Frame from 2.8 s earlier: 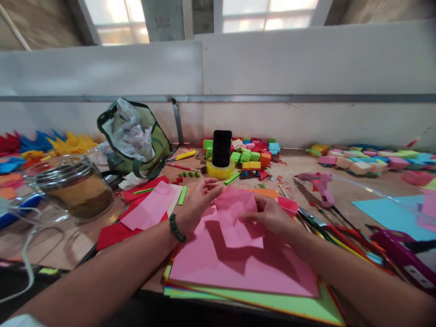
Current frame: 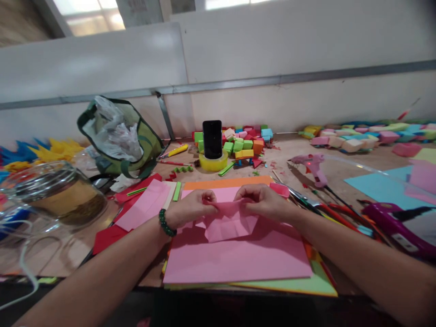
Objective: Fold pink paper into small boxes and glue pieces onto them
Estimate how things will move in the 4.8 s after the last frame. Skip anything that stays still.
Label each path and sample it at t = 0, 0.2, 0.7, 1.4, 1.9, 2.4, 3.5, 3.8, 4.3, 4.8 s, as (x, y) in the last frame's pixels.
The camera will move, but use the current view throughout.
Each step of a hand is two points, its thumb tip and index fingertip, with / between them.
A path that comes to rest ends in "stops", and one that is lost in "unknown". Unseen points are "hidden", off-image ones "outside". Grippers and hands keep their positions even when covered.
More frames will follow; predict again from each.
creased pink origami paper: (228, 222) (228, 226) (228, 242) (227, 235) (230, 240) (230, 218) (231, 215) (226, 206) (234, 220) (229, 208)
left hand: (221, 212)/(215, 207) (218, 214)/(215, 212) (220, 229)/(225, 225) (225, 217)/(223, 216) (227, 220)/(229, 223) unknown
right hand: (245, 209)/(236, 207) (244, 209)/(236, 213) (241, 218)/(220, 204) (235, 212)/(228, 192) (232, 212)/(228, 193) (229, 205)/(231, 193) (229, 202)/(235, 199) (233, 198)/(236, 199) (232, 202)/(233, 187) (236, 200)/(239, 195)

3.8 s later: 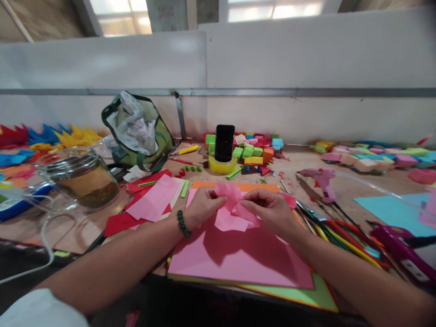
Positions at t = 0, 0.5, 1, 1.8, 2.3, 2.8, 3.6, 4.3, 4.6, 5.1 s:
creased pink origami paper: (234, 208) (240, 222) (236, 211) (237, 223) (239, 225) (238, 215) (234, 228) (235, 230) (234, 231) (236, 215)
left hand: (230, 200)/(226, 206) (233, 211)/(237, 213) (233, 205)/(228, 207) (230, 215)/(231, 217) (235, 215)/(242, 214) (232, 208)/(228, 213) (232, 212)/(229, 214) (230, 215)/(232, 218) (230, 214)/(229, 216) (222, 211)/(228, 212)
right hand: (242, 201)/(244, 202) (240, 205)/(242, 191) (244, 203)/(247, 199) (244, 208)/(241, 206) (239, 211)/(238, 208) (242, 209)/(244, 203) (241, 215)/(237, 214) (241, 213)/(239, 215) (240, 217)/(234, 215) (247, 208)/(245, 206)

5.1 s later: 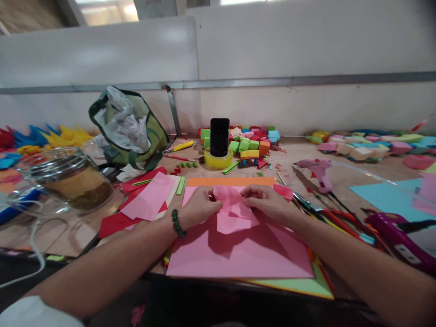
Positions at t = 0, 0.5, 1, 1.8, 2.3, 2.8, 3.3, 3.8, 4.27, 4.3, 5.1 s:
creased pink origami paper: (232, 210) (234, 210) (233, 221) (230, 217) (231, 214) (229, 217) (234, 230) (237, 237) (237, 228) (237, 227) (234, 226)
left hand: (218, 206)/(224, 207) (221, 206)/(227, 207) (226, 210)/(228, 213) (230, 199)/(232, 203) (229, 199)/(233, 196) (232, 201)/(232, 205) (230, 211)/(233, 216) (229, 216)/(231, 224) (231, 217)/(233, 218) (230, 216)/(231, 219) (224, 212)/(224, 219)
right hand: (243, 203)/(241, 200) (242, 202)/(243, 200) (242, 203)/(240, 201) (246, 187)/(244, 193) (243, 200)/(239, 196) (241, 201)/(237, 203) (238, 211)/(235, 207) (238, 201)/(239, 203) (244, 211)/(243, 217) (244, 211)/(244, 216) (240, 209)/(236, 210)

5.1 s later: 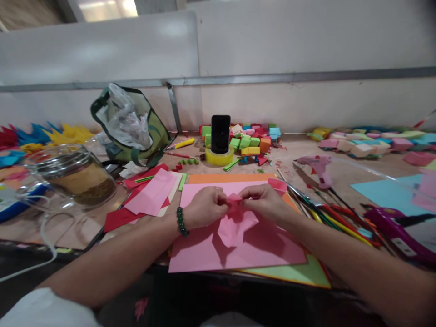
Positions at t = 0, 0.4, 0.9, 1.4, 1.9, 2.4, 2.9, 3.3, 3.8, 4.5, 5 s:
creased pink origami paper: (235, 220) (236, 225) (236, 222) (236, 228) (237, 229) (237, 229) (237, 215) (233, 208) (254, 180) (234, 197) (234, 206)
right hand: (241, 204)/(237, 205) (235, 198)/(240, 206) (236, 204)/(236, 206) (233, 207)/(236, 210) (234, 207)/(235, 209) (236, 206)/(236, 210) (241, 191)/(241, 197) (246, 205)/(240, 202) (249, 187)/(247, 189) (242, 192)/(241, 189) (241, 202)/(240, 204)

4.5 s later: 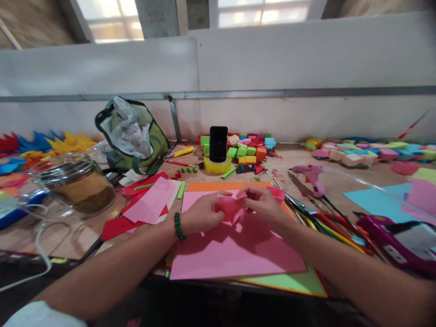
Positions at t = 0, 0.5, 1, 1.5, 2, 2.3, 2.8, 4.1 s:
creased pink origami paper: (231, 205) (232, 214) (234, 215) (236, 213) (231, 216) (233, 214) (233, 216) (234, 210)
left hand: (221, 213)/(232, 208) (222, 215)/(226, 219) (223, 214)/(230, 218) (220, 209)/(223, 208) (219, 213)/(221, 210) (225, 215)/(224, 213) (225, 219)/(226, 217) (227, 213)/(233, 212)
right hand: (238, 200)/(238, 197) (238, 209)/(237, 211) (239, 207)/(236, 209) (248, 205)/(244, 205) (243, 209)/(239, 217) (243, 211)/(240, 220) (246, 216)/(238, 219) (237, 207)/(234, 185)

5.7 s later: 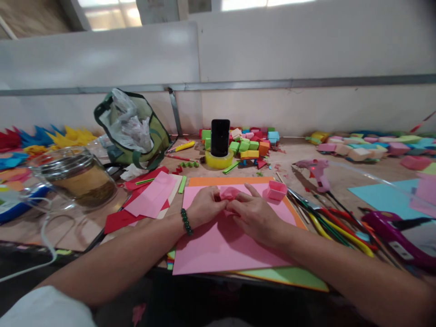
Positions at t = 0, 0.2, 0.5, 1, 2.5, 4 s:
creased pink origami paper: (230, 196) (229, 197) (234, 204) (235, 204) (224, 194) (228, 199)
right hand: (233, 210)/(229, 215) (232, 207)/(231, 206) (235, 200)/(235, 195) (237, 198)/(235, 195) (232, 205)/(227, 194) (244, 207)/(235, 213)

